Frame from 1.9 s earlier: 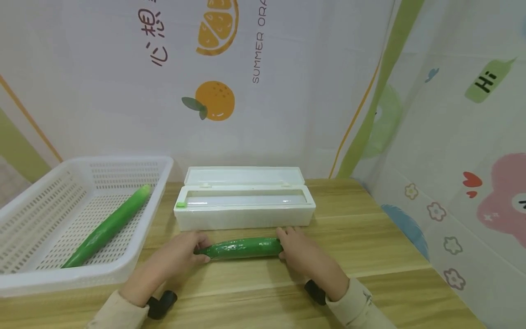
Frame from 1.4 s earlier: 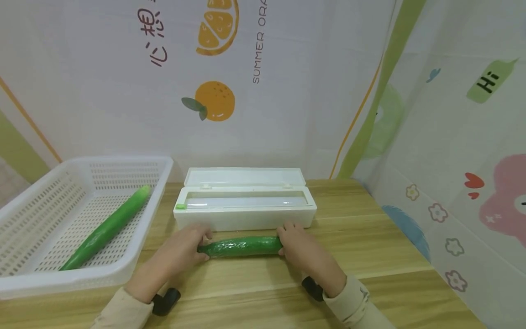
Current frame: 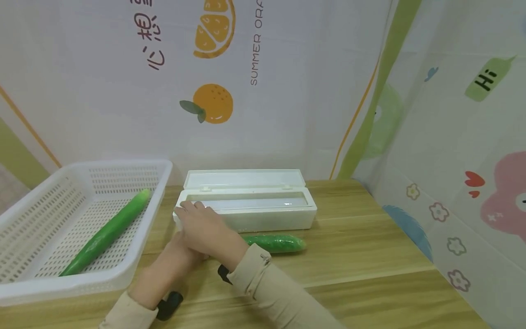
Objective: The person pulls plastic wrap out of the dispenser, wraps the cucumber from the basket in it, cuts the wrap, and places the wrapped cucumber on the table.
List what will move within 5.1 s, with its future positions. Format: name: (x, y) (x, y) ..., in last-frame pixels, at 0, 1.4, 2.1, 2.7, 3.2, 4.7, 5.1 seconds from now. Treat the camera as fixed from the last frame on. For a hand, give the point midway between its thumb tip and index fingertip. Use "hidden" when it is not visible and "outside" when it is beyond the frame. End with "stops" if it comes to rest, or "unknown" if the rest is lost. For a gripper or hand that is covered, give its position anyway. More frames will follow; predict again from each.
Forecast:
clear plastic wrap sheet: (259, 238) (274, 237) (277, 238) (238, 241) (242, 239) (246, 238) (246, 238)
right hand: (175, 220) (190, 221) (197, 224) (227, 215) (249, 215) (289, 213) (302, 211)

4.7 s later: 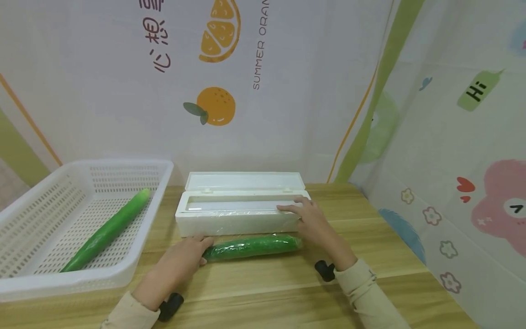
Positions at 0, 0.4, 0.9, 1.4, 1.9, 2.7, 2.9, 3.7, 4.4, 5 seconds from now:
green cucumber: (251, 247) (250, 247) (250, 247) (251, 247) (250, 248) (250, 250) (249, 252) (248, 261) stops
clear plastic wrap sheet: (246, 239) (246, 238) (246, 239) (247, 238) (247, 239) (247, 242) (245, 243) (244, 251) (245, 252) (244, 255)
left hand: (206, 252) (206, 253) (206, 253) (206, 254) (206, 255) (205, 257) (205, 258) (202, 268) (206, 258) (203, 263)
right hand: (288, 214) (301, 213) (305, 212) (306, 212) (307, 212) (276, 239) (273, 251) (276, 261) (274, 265) (273, 260)

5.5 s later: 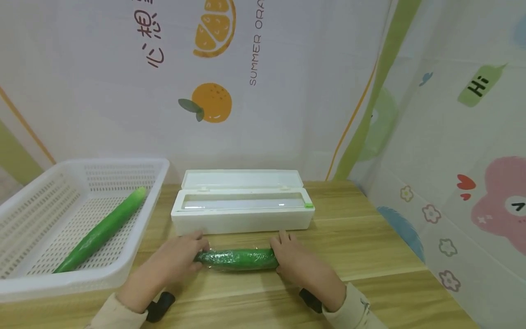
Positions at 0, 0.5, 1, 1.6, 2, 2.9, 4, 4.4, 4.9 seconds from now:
green cucumber: (244, 260) (246, 258) (247, 256) (248, 242) (252, 239) (250, 258) (251, 262) (251, 260) (250, 257)
clear plastic wrap sheet: (241, 257) (243, 257) (245, 255) (246, 241) (251, 240) (248, 258) (249, 261) (249, 260) (248, 257)
left hand: (201, 263) (203, 261) (204, 257) (198, 244) (207, 232) (204, 261) (204, 261) (204, 261) (199, 264)
right hand: (271, 262) (272, 253) (274, 261) (266, 237) (269, 232) (277, 260) (282, 250) (281, 262) (282, 260)

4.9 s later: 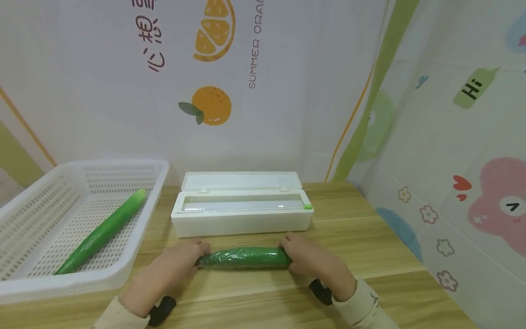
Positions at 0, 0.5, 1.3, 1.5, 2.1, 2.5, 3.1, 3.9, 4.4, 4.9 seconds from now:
green cucumber: (249, 258) (265, 237) (330, 195) (339, 201) (348, 215) (348, 217) stops
clear plastic wrap sheet: (247, 258) (263, 236) (328, 193) (337, 199) (346, 213) (347, 215) (348, 217) (352, 219) stops
left hand: (199, 265) (201, 231) (189, 229) (189, 229) (189, 228) (189, 228) (189, 228) (188, 226) (185, 221) (187, 207)
right hand: (281, 261) (294, 245) (337, 213) (345, 220) (354, 232) (355, 236) (354, 237) (294, 207) (297, 202) (295, 205)

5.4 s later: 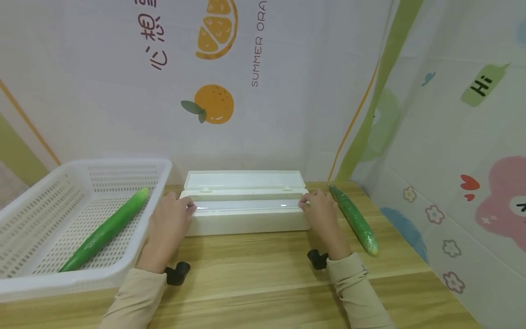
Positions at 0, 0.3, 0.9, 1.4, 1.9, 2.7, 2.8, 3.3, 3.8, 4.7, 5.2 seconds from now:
clear plastic wrap sheet: (247, 206) (247, 206) (247, 204) (246, 202) (247, 200) (247, 195) (247, 194) (247, 189) (247, 185) (249, 180) (250, 178)
left hand: (189, 207) (188, 204) (188, 198) (188, 198) (190, 196) (183, 184) (182, 183) (178, 176) (172, 169) (162, 160) (159, 158)
right hand: (296, 205) (297, 201) (299, 194) (296, 195) (296, 196) (298, 182) (299, 181) (302, 175) (305, 170) (313, 163) (319, 160)

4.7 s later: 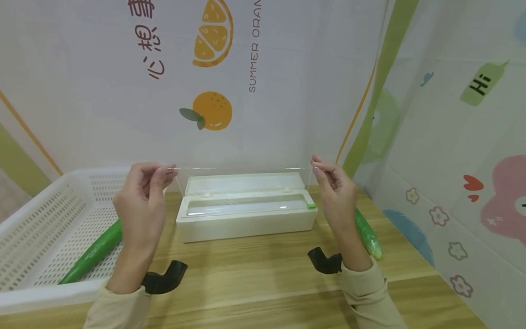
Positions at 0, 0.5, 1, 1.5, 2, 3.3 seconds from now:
clear plastic wrap sheet: (246, 186) (246, 183) (248, 190) (250, 211) (251, 252) (249, 263)
left hand: (159, 168) (155, 166) (152, 174) (155, 209) (176, 292) (192, 324)
right hand: (311, 166) (316, 164) (329, 175) (329, 212) (315, 272) (299, 309)

